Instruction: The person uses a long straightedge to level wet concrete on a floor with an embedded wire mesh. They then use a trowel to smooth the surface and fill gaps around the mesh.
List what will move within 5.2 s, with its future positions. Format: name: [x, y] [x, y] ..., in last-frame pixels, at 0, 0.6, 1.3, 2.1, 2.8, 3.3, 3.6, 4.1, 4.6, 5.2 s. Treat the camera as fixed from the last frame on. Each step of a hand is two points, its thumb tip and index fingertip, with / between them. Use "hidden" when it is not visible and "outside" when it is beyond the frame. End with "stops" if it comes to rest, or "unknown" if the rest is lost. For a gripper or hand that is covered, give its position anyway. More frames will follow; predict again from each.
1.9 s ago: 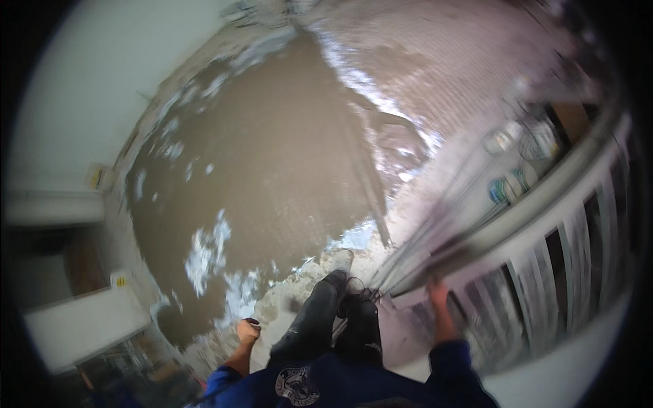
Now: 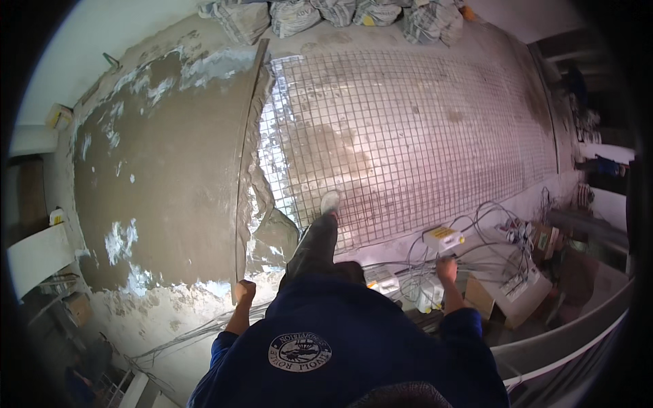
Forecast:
steel trowel with orange handle: hidden hidden outside outside [278, 6] [351, 214] [409, 230] [429, 225] [422, 214] [419, 206]
left hand: [249, 285]/[249, 286] [270, 237]/[273, 240] [302, 166]/[308, 166] [376, 113]/[382, 119] [308, 62]/[304, 70] [359, 198]/[360, 201] [413, 219]/[416, 222] [434, 216]/[436, 218] [430, 203]/[428, 209] [427, 202]/[427, 201]
right hand: [438, 258]/[441, 261] [457, 159]/[455, 161] outside outside [274, 7]/[263, 5] [365, 192]/[354, 200] [364, 194]/[358, 204] [351, 259]/[347, 264] [366, 282]/[365, 290] [372, 292]/[370, 295]

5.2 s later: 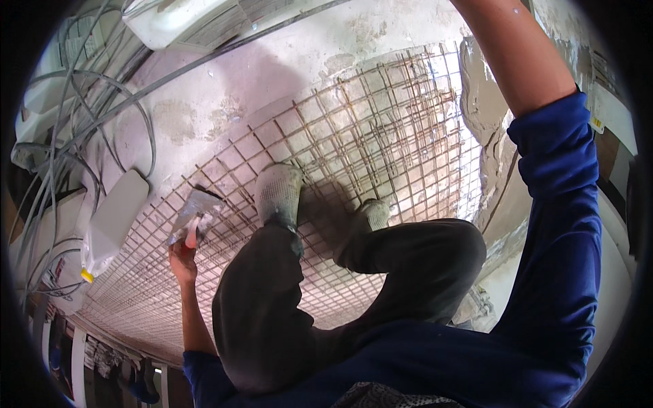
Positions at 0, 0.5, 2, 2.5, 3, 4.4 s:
left hand: [191, 244]/[189, 237] [185, 236]/[170, 218] [335, 191]/[343, 165] [357, 178]/[370, 152] [362, 173]/[370, 149] [421, 124]/[431, 114]
right hand: outside outside [360, 154]/[380, 125] [369, 154]/[387, 128] [372, 153]/[390, 126] [460, 171]/[455, 175]

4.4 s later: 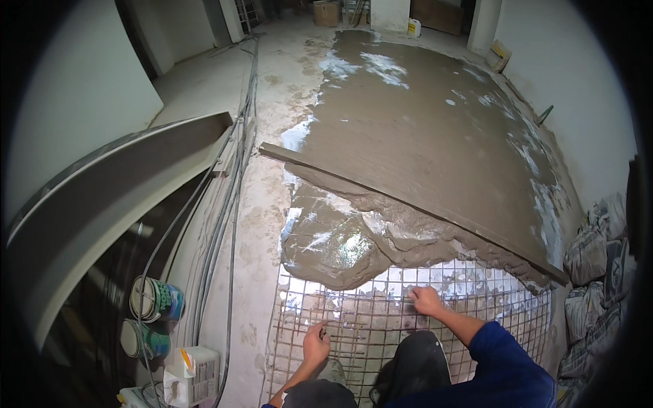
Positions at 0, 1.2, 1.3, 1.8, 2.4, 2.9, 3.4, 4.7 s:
left hand: [327, 336]/[326, 323] [433, 285]/[440, 283] [426, 294]/[436, 293] outside unknown
right hand: [408, 295]/[414, 297] [441, 313]/[423, 286] [435, 322]/[417, 290] unknown

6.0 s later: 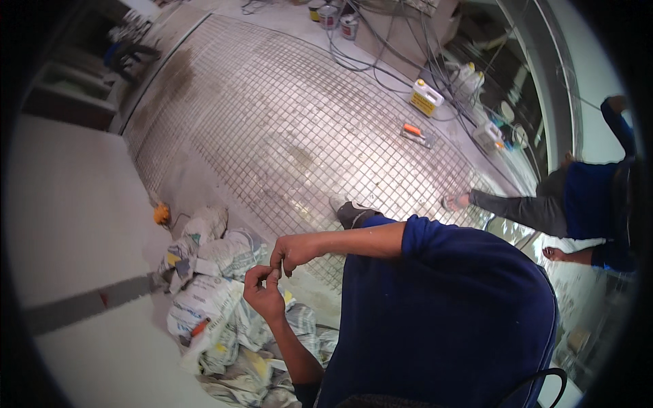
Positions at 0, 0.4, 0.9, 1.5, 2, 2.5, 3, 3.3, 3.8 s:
left hand: [275, 273]/[269, 271] [218, 199]/[215, 198] [215, 143]/[212, 144] [243, 124]/[243, 124] [361, 152]/[368, 151] [458, 267]/[456, 267] [502, 288]/[494, 284] [522, 281]/[510, 282] [533, 261]/[530, 261]
right hand: [289, 273]/[278, 277] [229, 203]/[220, 207] [219, 157]/[218, 156] [236, 138]/[240, 141] [367, 151]/[359, 158] [465, 278]/[452, 269] [499, 293]/[492, 286] [517, 286]/[510, 284] [533, 264]/[529, 265]

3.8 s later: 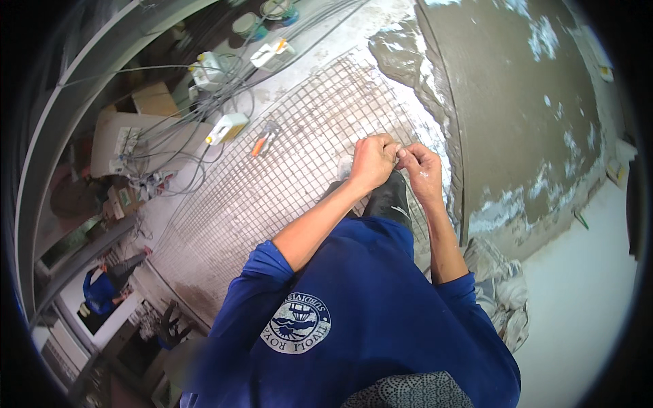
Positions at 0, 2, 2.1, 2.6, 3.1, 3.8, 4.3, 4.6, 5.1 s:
steel trowel with orange handle: [265, 139] [264, 144] [261, 147] [258, 138] [355, 86] [411, 87] [442, 73] [451, 65] [453, 72]
left hand: [397, 147]/[396, 152] [263, 157]/[256, 148] [256, 161]/[248, 150] [255, 147]/[252, 145] [357, 98]/[353, 95] [404, 91]/[397, 89] [398, 85]/[398, 84] [362, 56]/[363, 54] [344, 52]/[345, 52]
right hand: [401, 151]/[400, 158] [389, 106]/[390, 106] [389, 104]/[390, 102] [396, 103]/[395, 100] [367, 114]/[366, 106] [409, 104]/[411, 95] [433, 85]/[437, 82] [438, 74]/[443, 69] [440, 78]/[445, 74]

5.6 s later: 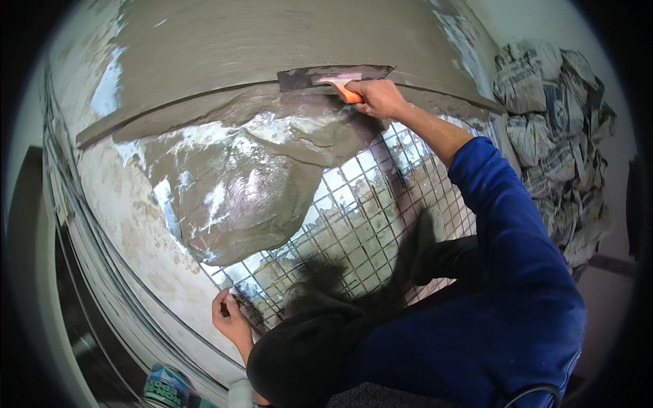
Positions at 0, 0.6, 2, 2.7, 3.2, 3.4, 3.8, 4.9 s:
steel trowel with orange handle: [337, 80] [494, 146] [451, 129] [452, 125] [416, 134] [457, 126] [401, 119] [375, 99]
left hand: [228, 299]/[227, 294] [213, 266]/[200, 260] [281, 285]/[248, 265] [327, 326]/[276, 312] [336, 344]/[294, 333] [331, 362]/[293, 352] [352, 371]/[308, 362] [349, 380]/[316, 378]
right hand: [360, 106]/[354, 93] [494, 173]/[492, 164] [445, 146]/[444, 134] [437, 133]/[444, 122] [410, 160]/[410, 138] [440, 138]/[448, 124] [383, 138]/[391, 124] [388, 124]/[379, 111]

